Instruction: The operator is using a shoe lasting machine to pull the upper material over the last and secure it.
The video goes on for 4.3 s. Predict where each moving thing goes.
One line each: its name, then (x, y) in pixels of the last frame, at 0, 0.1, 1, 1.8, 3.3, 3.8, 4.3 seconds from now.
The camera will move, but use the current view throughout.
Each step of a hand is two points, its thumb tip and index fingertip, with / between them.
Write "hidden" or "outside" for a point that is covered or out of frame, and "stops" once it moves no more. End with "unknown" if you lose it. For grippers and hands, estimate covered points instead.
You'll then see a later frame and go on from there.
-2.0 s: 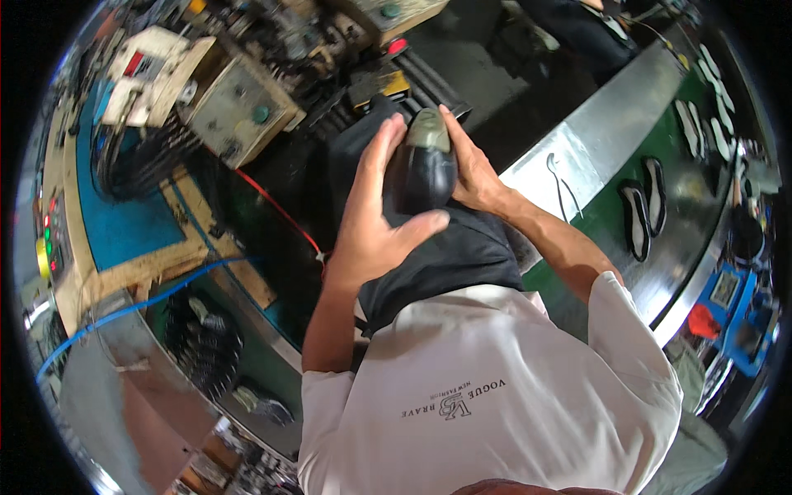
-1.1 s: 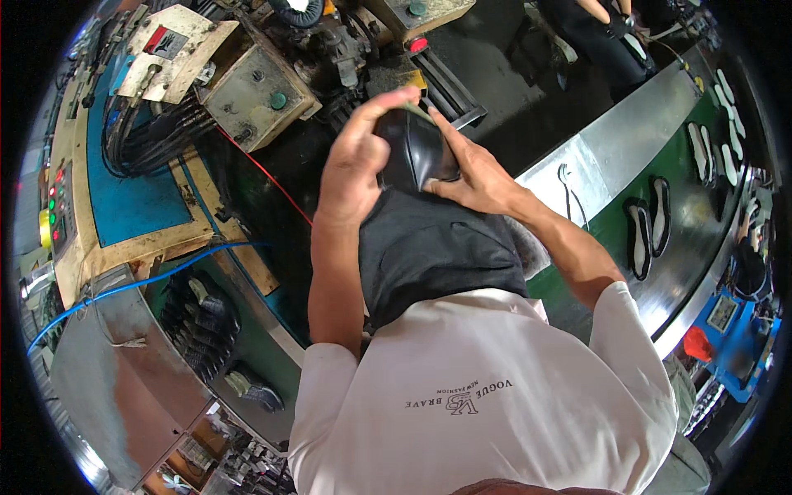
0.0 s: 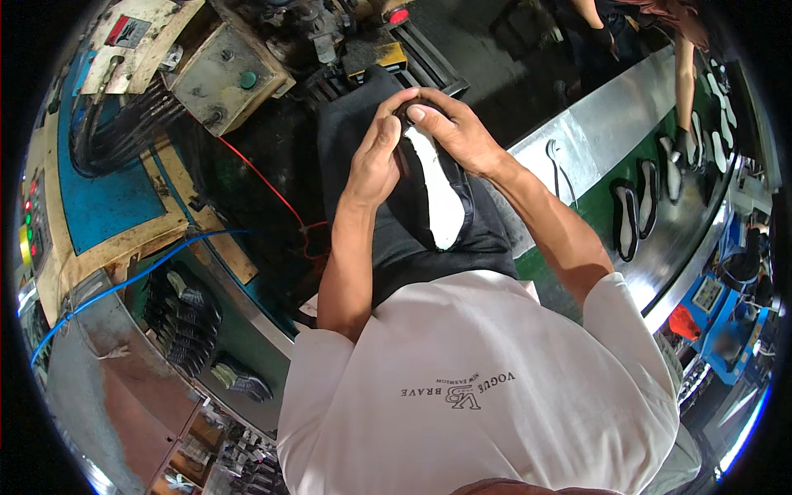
black shoe on last with white insole: (436, 179) (440, 185) (448, 180) (404, 84) hidden hidden hidden
black shoe on last with white insole: outside outside outside outside (284, 110) (285, 81) (244, 243)
left hand: (387, 108)/(417, 96) (401, 115)/(416, 94) (421, 101)/(438, 99) (304, 57)/(310, 52) (279, 136)/(279, 112) (309, 126)/(269, 99) (276, 244)/(242, 243)
right hand: (410, 112)/(402, 105) (412, 110)/(403, 102) (430, 115)/(415, 97) (446, 169)/(422, 130) outside unknown

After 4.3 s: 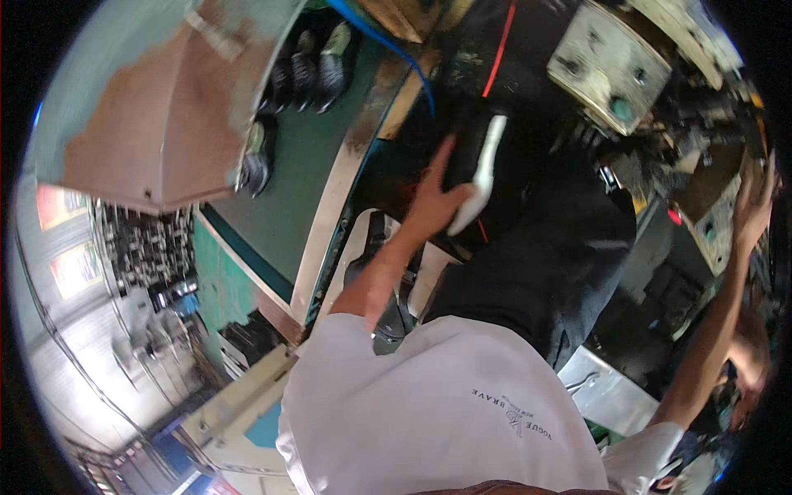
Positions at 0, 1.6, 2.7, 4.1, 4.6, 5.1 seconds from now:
black shoe on last with white insole: (476, 167) (255, 154) stops
black shoe on last with white insole: hidden (549, 416) (550, 421) (627, 412) (601, 418) (597, 418)
left hand: (478, 195)/(456, 140) (291, 170)/(282, 156) (609, 409)/(622, 409) (615, 368)/(640, 353) (647, 313)/(642, 331) (640, 331)/(637, 331)

